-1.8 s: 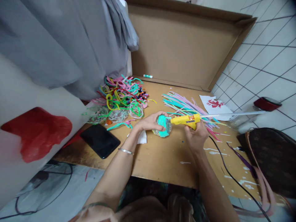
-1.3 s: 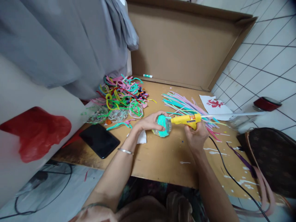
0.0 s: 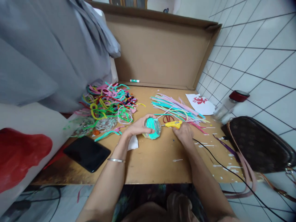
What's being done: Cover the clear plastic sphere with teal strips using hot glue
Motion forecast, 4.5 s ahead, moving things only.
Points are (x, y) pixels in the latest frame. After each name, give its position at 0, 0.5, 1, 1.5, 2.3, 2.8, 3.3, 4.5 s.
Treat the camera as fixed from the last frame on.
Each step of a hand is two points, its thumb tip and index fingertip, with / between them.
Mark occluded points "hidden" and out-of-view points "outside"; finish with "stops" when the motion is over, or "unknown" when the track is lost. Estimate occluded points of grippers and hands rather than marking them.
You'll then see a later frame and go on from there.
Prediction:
left hand: (153, 133)/(155, 120) (154, 132)/(156, 119) (153, 131)/(155, 119) (153, 132)/(156, 119) (153, 132)/(155, 119) (154, 131)/(155, 119) (154, 120)/(155, 119) (153, 125)/(156, 120)
right hand: (175, 127)/(181, 125) (164, 121)/(162, 116) (162, 123)/(158, 123) (161, 125)/(158, 125) (160, 126)/(155, 126) (159, 126)/(155, 127) (158, 127)/(154, 127) (155, 129)/(153, 128)

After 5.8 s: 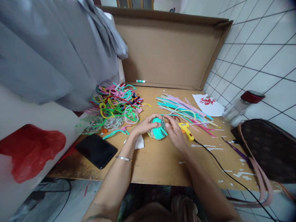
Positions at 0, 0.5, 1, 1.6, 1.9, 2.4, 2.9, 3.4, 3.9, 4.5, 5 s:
left hand: (160, 126)/(162, 120) (160, 125)/(162, 120) (160, 125)/(161, 119) (160, 124)/(160, 120) (161, 123)/(160, 121) (163, 133)/(161, 120) (164, 138)/(162, 120) (163, 135)/(161, 123) (165, 139)/(162, 123) (162, 132)/(157, 119) (160, 131)/(155, 119)
right hand: (167, 124)/(163, 116) (165, 124)/(165, 114) (164, 124)/(165, 115) (166, 126)/(166, 122) (164, 131)/(162, 130) (166, 130)/(163, 127) (166, 128)/(164, 126) (165, 128)/(164, 127) (166, 128)/(164, 127) (180, 123)/(185, 122) (181, 127)/(187, 125)

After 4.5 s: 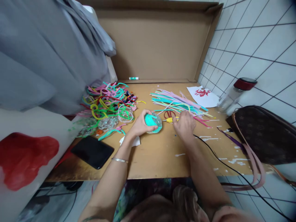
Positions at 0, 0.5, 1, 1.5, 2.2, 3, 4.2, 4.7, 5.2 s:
yellow hot glue gun: (175, 120) (176, 118) (174, 109) (169, 112) (169, 112) (169, 112) (169, 112) (169, 112) (174, 112)
right hand: (174, 117)/(180, 115) (176, 121)/(183, 118) (173, 115)/(180, 110) (171, 117)/(174, 113) (171, 117)/(174, 115) (172, 117)/(174, 114) (174, 117)/(174, 114) (173, 118)/(174, 115) (171, 115)/(177, 116)

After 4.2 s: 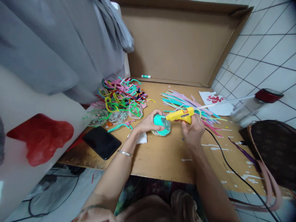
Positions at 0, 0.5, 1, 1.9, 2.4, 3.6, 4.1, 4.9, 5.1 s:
yellow hot glue gun: (182, 115) (182, 115) (185, 115) (187, 126) stops
left hand: (164, 130)/(161, 117) (164, 130)/(161, 117) (164, 130)/(161, 116) (164, 131)/(162, 117) (164, 132)/(163, 118) (164, 132)/(163, 118) (165, 131)/(164, 117) (166, 128)/(167, 116) (167, 129)/(167, 116)
right hand: (185, 121)/(186, 118) (184, 121)/(185, 118) (181, 118)/(187, 120) (175, 121)/(173, 118) (170, 124)/(168, 123) (168, 128)/(164, 127) (168, 127)/(164, 126) stops

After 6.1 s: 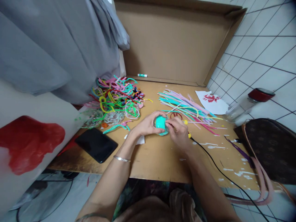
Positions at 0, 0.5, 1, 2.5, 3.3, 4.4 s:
yellow hot glue gun: (186, 125) (186, 125) (186, 125) (186, 125) (181, 124) (181, 115)
left hand: (164, 132)/(166, 119) (165, 132)/(166, 120) (167, 132)/(166, 121) (165, 130)/(165, 119) (164, 129)/(162, 118) (162, 124)/(159, 114)
right hand: (168, 125)/(164, 124) (168, 124)/(164, 124) (168, 124)/(165, 124) (168, 125)/(162, 125) (176, 126)/(185, 126) (182, 120)/(185, 118)

